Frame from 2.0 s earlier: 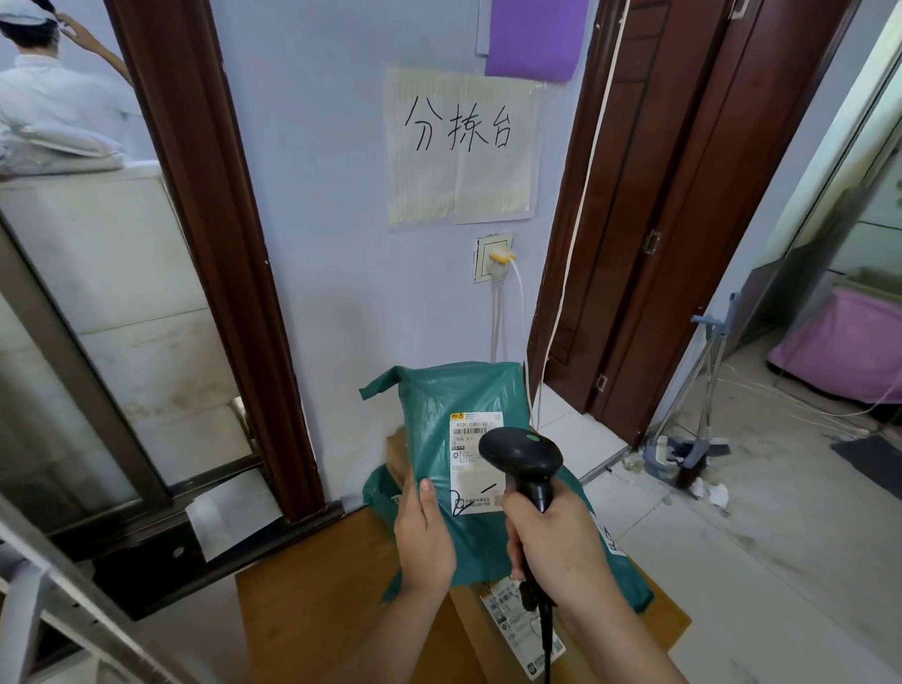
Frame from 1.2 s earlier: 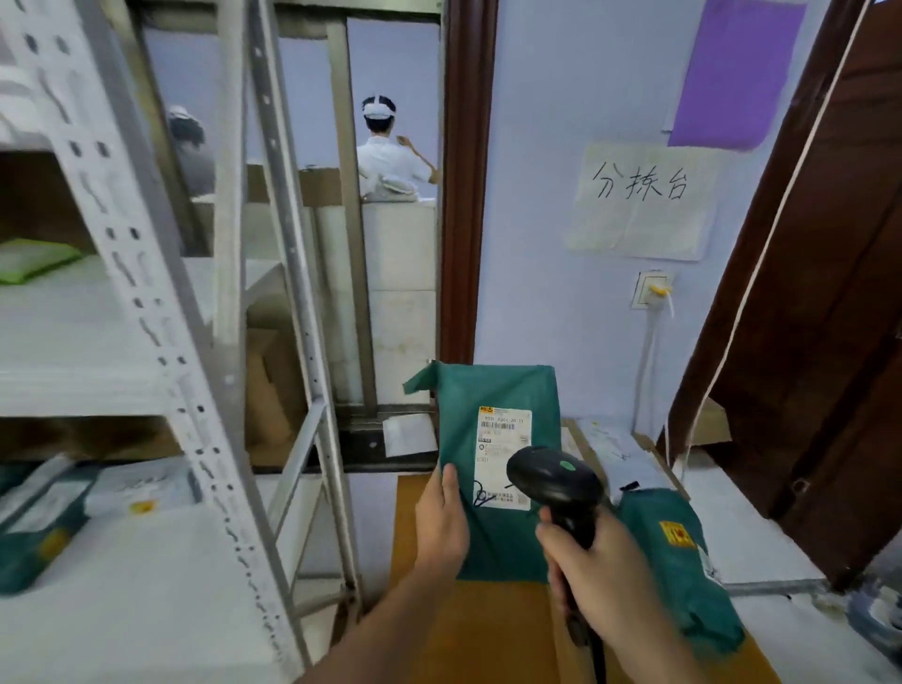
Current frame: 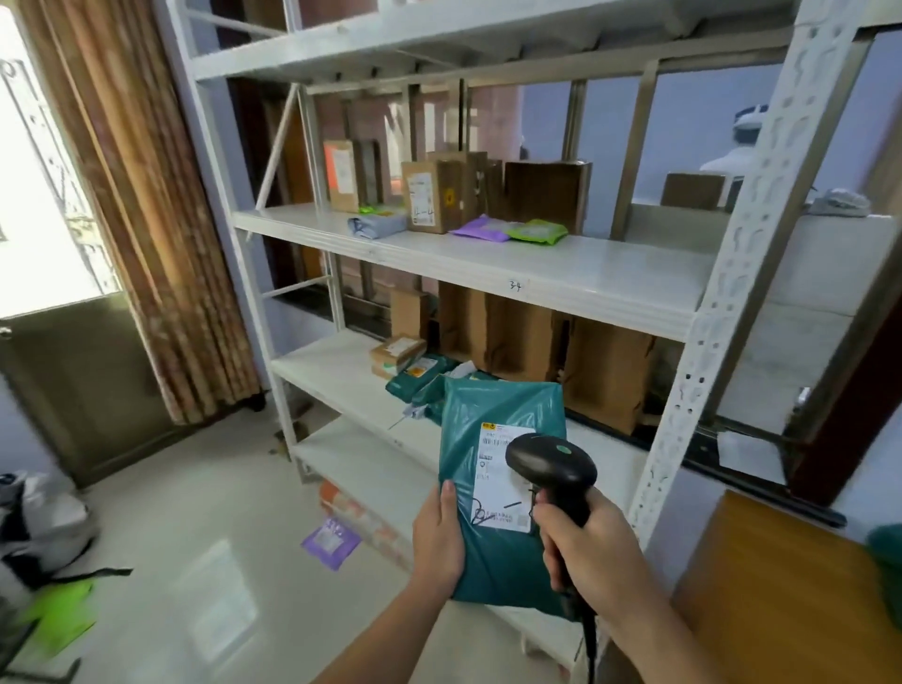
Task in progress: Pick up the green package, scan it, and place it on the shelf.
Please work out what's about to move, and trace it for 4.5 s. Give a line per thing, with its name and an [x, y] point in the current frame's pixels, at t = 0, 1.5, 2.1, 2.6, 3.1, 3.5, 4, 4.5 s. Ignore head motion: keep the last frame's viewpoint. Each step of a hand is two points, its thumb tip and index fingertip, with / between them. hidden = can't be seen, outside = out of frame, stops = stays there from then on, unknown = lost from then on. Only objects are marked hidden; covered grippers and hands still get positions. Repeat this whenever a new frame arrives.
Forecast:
black handheld barcode scanner: [558, 479] [309, 315] [316, 291] [321, 292] [333, 296] [336, 297] [327, 282] [276, 295]
green plastic mailer package: [500, 487] [287, 347] [302, 319] [316, 310] [335, 320] [341, 318] [307, 286] [260, 260]
left hand: [448, 481]/[471, 484] [254, 350]/[263, 354] [279, 320]/[285, 328] [309, 317]/[314, 328] [336, 325]/[340, 334] [348, 321]/[351, 328] [351, 311]/[359, 307] [341, 333]/[362, 335]
right hand: [535, 510]/[541, 521] [299, 328]/[300, 330] [307, 300]/[308, 304] [313, 299]/[310, 304] [325, 302]/[324, 304] [328, 302]/[330, 306] [317, 290]/[317, 293] [267, 301]/[269, 304]

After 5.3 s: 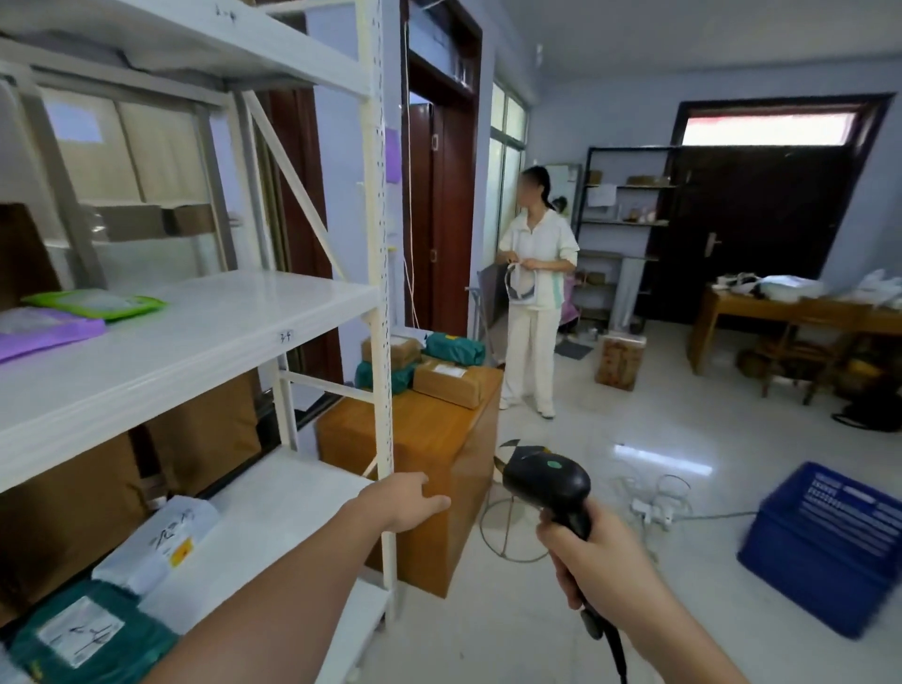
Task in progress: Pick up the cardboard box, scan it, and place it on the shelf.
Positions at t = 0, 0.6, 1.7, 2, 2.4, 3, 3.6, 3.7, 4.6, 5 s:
black handheld barcode scanner: [555, 496] [537, 374] [510, 293] [497, 299] [485, 309] [485, 313] [486, 311] [483, 309] [463, 301] [464, 301]
long cardboard box marked 4-4: [451, 382] [451, 382] [451, 382] [451, 382] [451, 378] [452, 375] [453, 378] [453, 377] [443, 339] [442, 334]
left hand: [451, 494]/[426, 474] [482, 401]/[466, 393] [478, 325]/[469, 329] [463, 336]/[452, 343] [453, 372]/[442, 389] [460, 368]/[452, 386] [459, 375]/[452, 387] [456, 375]/[451, 385] [445, 342]/[439, 343] [443, 338]/[431, 337]
right hand: [546, 528]/[544, 528] [533, 390]/[532, 390] [507, 303]/[506, 299] [494, 306]/[494, 304] [486, 315]/[485, 315] [486, 318]/[485, 319] [485, 316]/[486, 317] [483, 315]/[483, 315] [464, 308]/[465, 307] [462, 309]/[465, 306]

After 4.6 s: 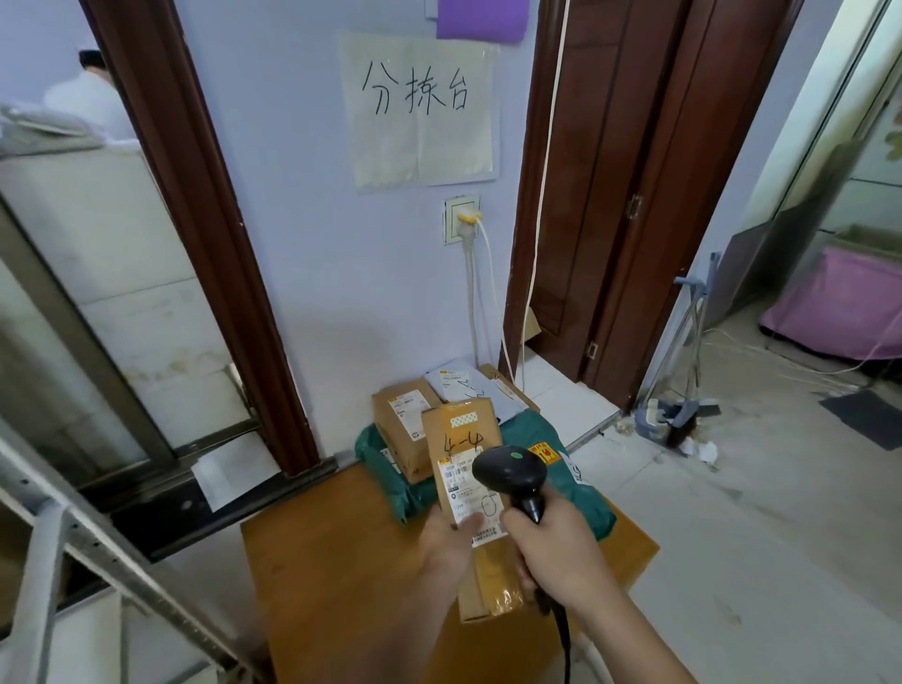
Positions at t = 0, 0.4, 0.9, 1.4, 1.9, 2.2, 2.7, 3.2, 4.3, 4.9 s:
black handheld barcode scanner: [517, 484] [519, 489] [515, 498] [515, 507] [508, 509] [490, 525] [447, 617] outside hidden hidden
long cardboard box marked 4-4: [475, 505] [473, 493] [474, 497] [471, 502] [471, 502] [462, 506] [426, 565] [387, 670] hidden hidden
left hand: [475, 515]/[465, 505] [472, 505]/[449, 484] [474, 509]/[443, 483] [475, 516]/[439, 488] [474, 516]/[440, 487] [468, 528]/[434, 491] [433, 597]/[405, 550] outside/[355, 662] unknown
right hand: [505, 518]/[510, 516] [501, 515]/[509, 520] [504, 522]/[506, 525] [503, 531]/[505, 535] [493, 534]/[496, 546] [476, 552]/[480, 557] [425, 661]/[436, 646] outside unknown

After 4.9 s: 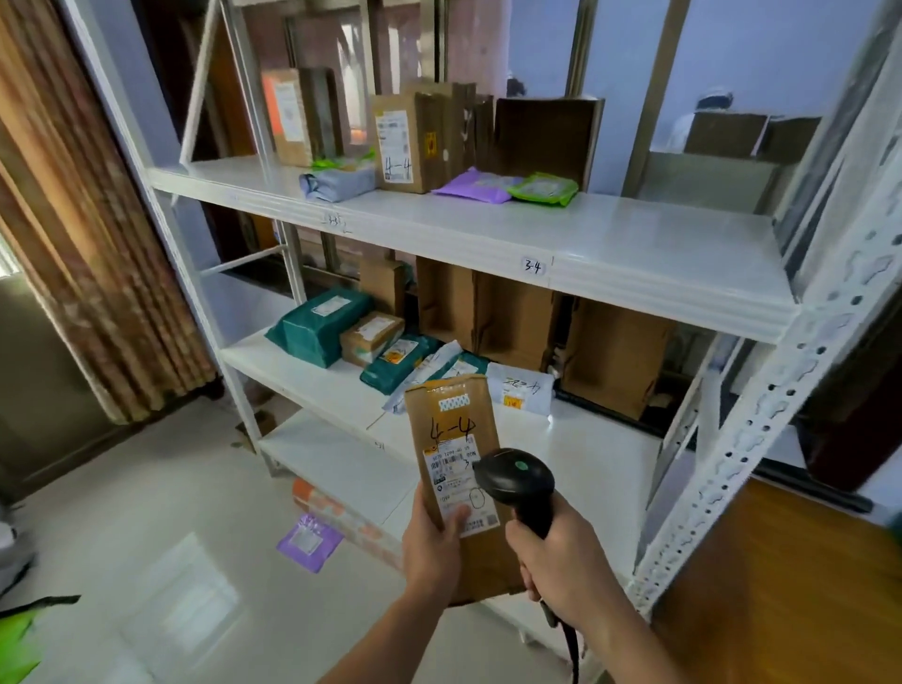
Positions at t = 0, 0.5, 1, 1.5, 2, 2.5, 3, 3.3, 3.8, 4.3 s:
black handheld barcode scanner: [521, 492] [549, 424] [524, 380] [515, 381] [505, 377] [510, 393] [513, 398] [518, 397] [520, 385] [500, 367]
long cardboard box marked 4-4: [462, 487] [491, 447] [496, 421] [489, 407] [488, 417] [503, 398] [512, 395] [505, 381] stops
left hand: [459, 502]/[442, 476] [483, 441]/[471, 422] [481, 407]/[475, 390] [474, 394]/[467, 377] [467, 417]/[458, 400] [472, 404]/[463, 391] [514, 413]/[471, 390] [511, 401]/[467, 380] [492, 400]/[455, 369] [462, 391]/[462, 379]
right hand: [502, 515]/[506, 507] [531, 443]/[534, 440] [509, 395]/[509, 392] [504, 395]/[503, 390] [494, 389]/[493, 386] [498, 407]/[498, 405] [502, 412]/[502, 410] [506, 412]/[505, 409] [508, 399]/[509, 398] [484, 385]/[487, 384]

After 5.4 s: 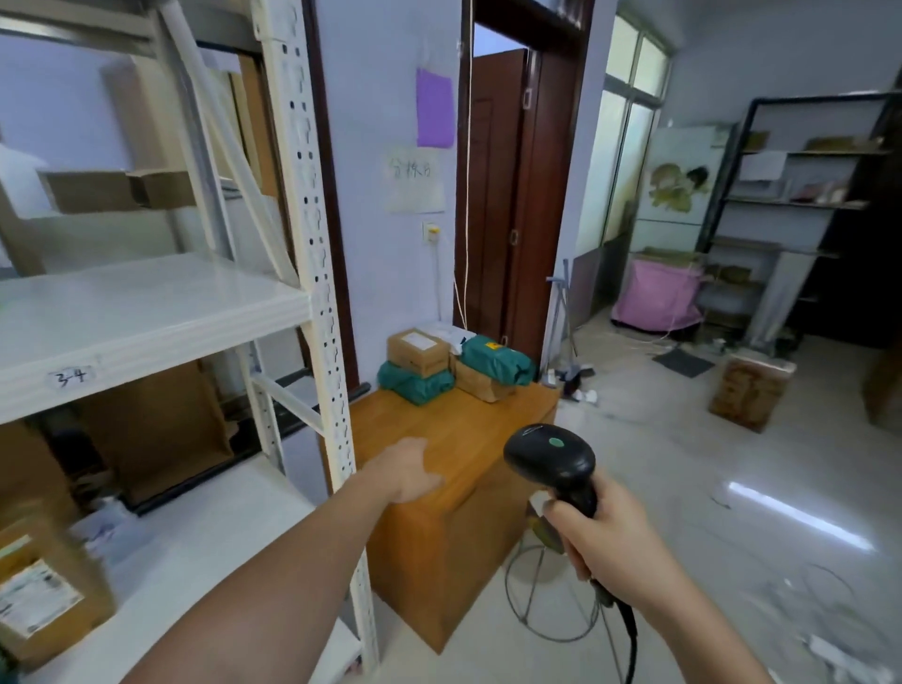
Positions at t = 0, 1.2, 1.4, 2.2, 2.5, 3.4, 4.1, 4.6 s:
black handheld barcode scanner: [558, 472] [502, 312] [491, 310] [474, 315] [476, 316] [480, 311] [474, 294] [474, 295]
small cardboard box with white label: [419, 351] [419, 351] [419, 351] [418, 350] [421, 344] [432, 348] [438, 326] [449, 321]
left hand: [449, 478]/[425, 435] [445, 348]/[433, 348] [440, 340]/[427, 351] [430, 349]/[414, 383] [432, 345]/[412, 374] [449, 356]/[412, 370] [453, 342]/[427, 348] [462, 338]/[430, 338]
right hand: [549, 509]/[552, 506] [499, 325]/[499, 318] [489, 323]/[487, 315] [473, 323]/[474, 319] [474, 324]/[475, 321] [478, 320]/[482, 319] [471, 304]/[473, 301] [471, 306]/[472, 306]

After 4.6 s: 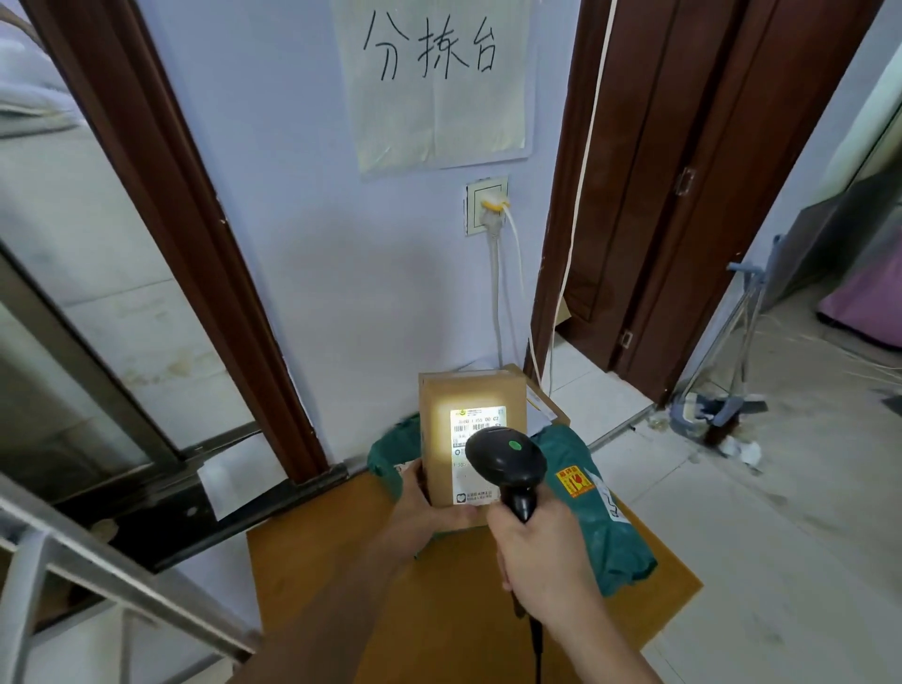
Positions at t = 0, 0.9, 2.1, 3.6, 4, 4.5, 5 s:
black handheld barcode scanner: [512, 472] [516, 593] hidden hidden hidden hidden outside
small cardboard box with white label: [474, 444] [468, 512] outside outside outside outside outside
left hand: [481, 521]/[430, 463] [480, 608]/[416, 524] outside unknown
right hand: [493, 511]/[495, 518] [494, 644]/[505, 655] unknown

